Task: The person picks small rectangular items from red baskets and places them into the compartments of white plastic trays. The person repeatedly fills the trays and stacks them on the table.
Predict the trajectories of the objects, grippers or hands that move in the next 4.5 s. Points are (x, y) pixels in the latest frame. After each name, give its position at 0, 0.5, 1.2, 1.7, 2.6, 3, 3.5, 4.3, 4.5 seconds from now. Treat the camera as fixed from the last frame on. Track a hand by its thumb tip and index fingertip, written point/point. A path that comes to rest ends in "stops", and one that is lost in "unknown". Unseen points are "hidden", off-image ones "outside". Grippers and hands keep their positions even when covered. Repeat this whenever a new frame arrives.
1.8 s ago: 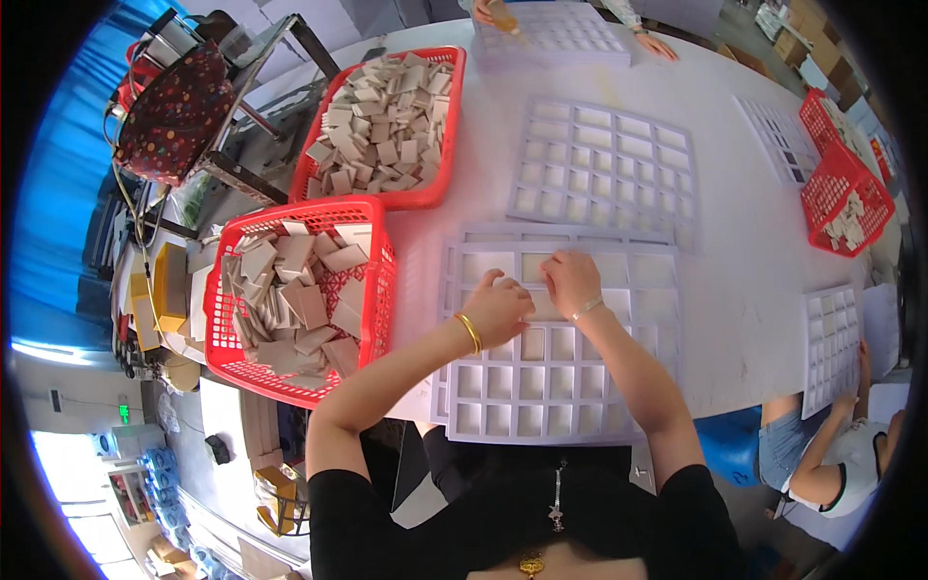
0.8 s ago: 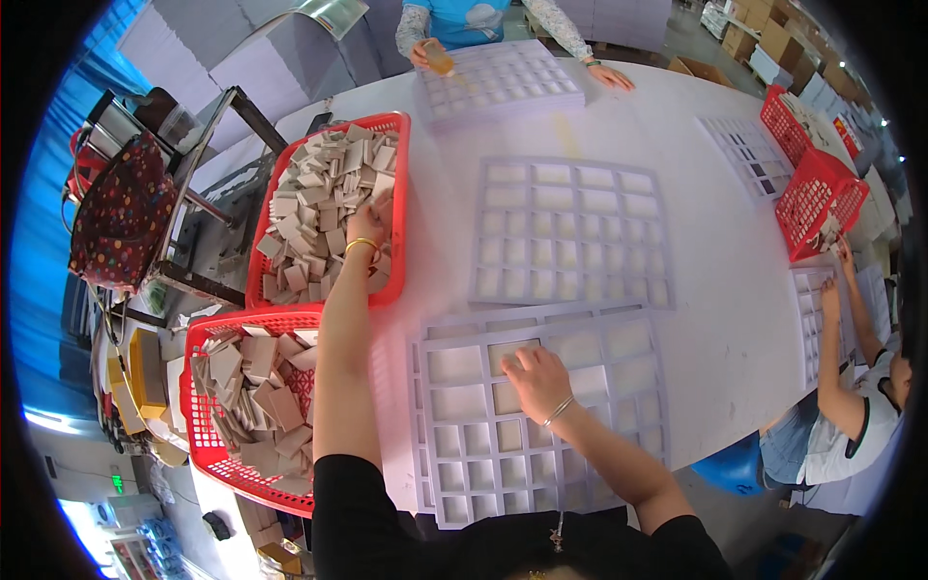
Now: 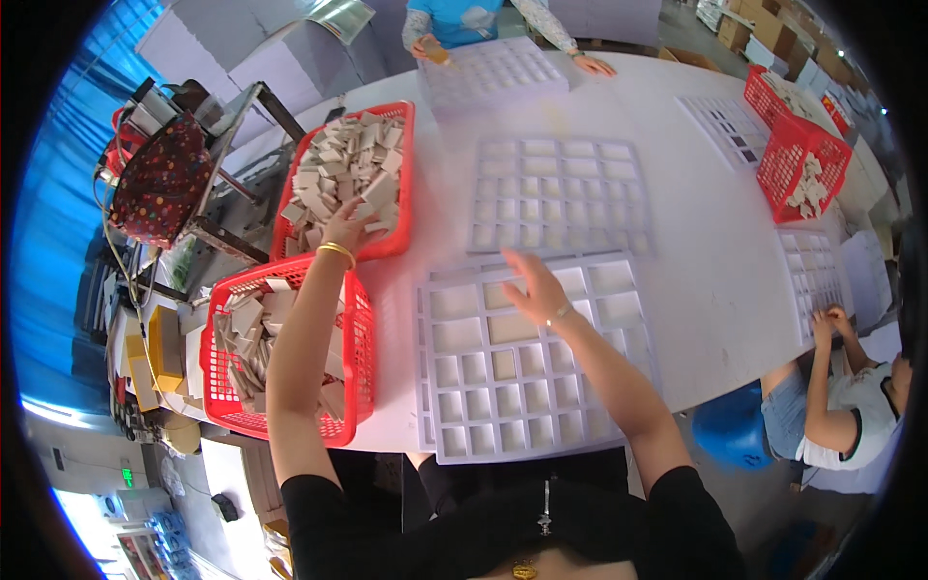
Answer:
bunch of small beige cards: (373, 200) (474, 341) (488, 385) (489, 410) (461, 409) (490, 422) (429, 429) (433, 442) (437, 431)
small beige card: hidden (524, 326) (504, 363) stops
small beige card: hidden hidden hidden (487, 400) (530, 357) stops
small beige card: hidden hidden hidden hidden hidden (501, 407) (539, 394) stops
left hand: (373, 212)/(364, 195) (474, 344)/(474, 320) (486, 381)/(489, 366) (469, 389)/(487, 385) (439, 389)/(456, 398) (482, 396)/(493, 407) (416, 401)/(422, 408) (428, 409)/(427, 393) (430, 407)/(427, 392)
right hand: (504, 288)/(506, 253) (538, 332)/(541, 321) (527, 360)/(527, 351) (496, 395)/(496, 386) (514, 393)/(515, 385) (504, 402)/(504, 396) (553, 386)/(549, 380) (645, 351)/(660, 332) (645, 362)/(660, 346)

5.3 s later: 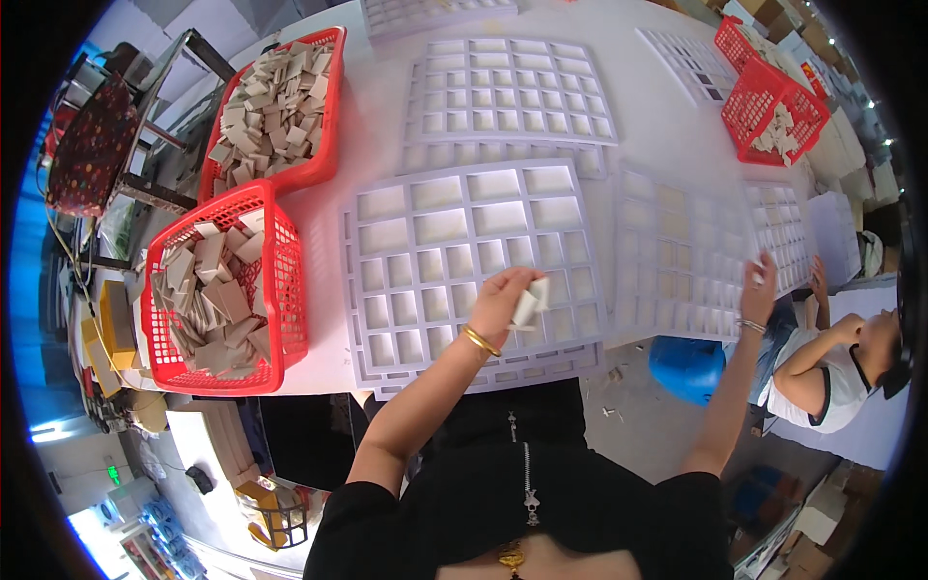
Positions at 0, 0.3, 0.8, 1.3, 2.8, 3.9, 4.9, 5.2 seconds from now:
white compartment tray: (684, 255) (775, 228) stops
bunch of small beige cards: (531, 302) (476, 304) (404, 309) hidden hidden hidden hidden hidden
small beige card: hidden hidden (449, 308) (470, 249) (439, 284) (435, 306) stops
small beige card: hidden hidden hidden (409, 276) (430, 268) stops
large beige card: hidden hidden hidden hidden hidden (440, 248) (435, 195) (431, 200)
large beige card: hidden hidden hidden hidden hidden (408, 260) (442, 229) (431, 228)
left hand: (527, 271)/(541, 275) (452, 273)/(475, 286) (376, 287)/(400, 297) (409, 270)/(409, 261) (282, 287)/(256, 274) (410, 252)/(407, 239) (423, 248)/(431, 245) (335, 140)/(336, 134)
right hand: (750, 263)/(759, 253) (508, 323)/(510, 293) (450, 321)/(454, 302) (477, 246)/(478, 233) (451, 282)/(445, 262) (454, 241)/(454, 221) (455, 191)/(458, 177) (456, 211)/(447, 202)

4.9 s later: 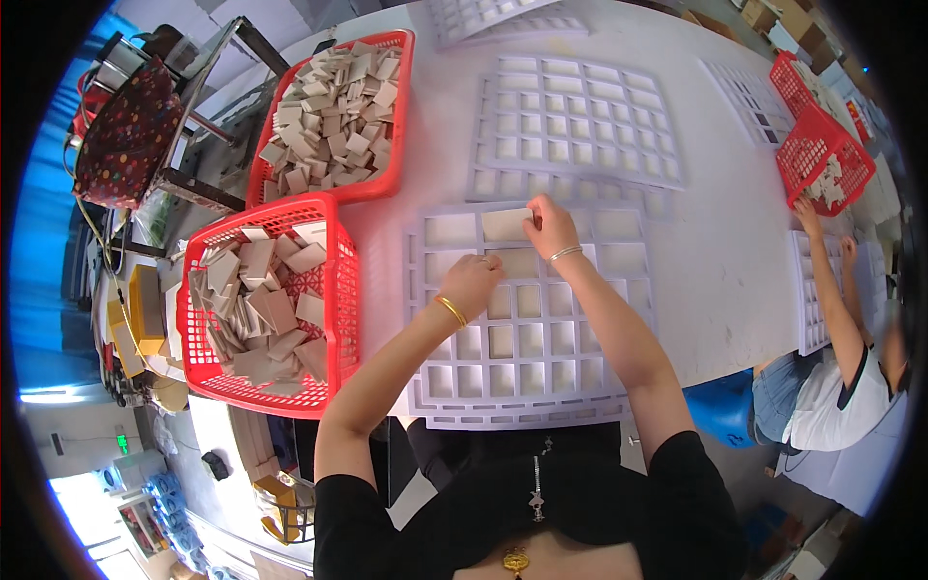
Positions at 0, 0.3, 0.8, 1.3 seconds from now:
left hand: (492, 280)/(499, 277) (408, 156)/(410, 149) (373, 170)/(380, 151) (370, 144)/(363, 137)
right hand: (527, 223)/(530, 208) (526, 243)/(518, 233) (522, 253)/(517, 241) (522, 249)/(518, 242)

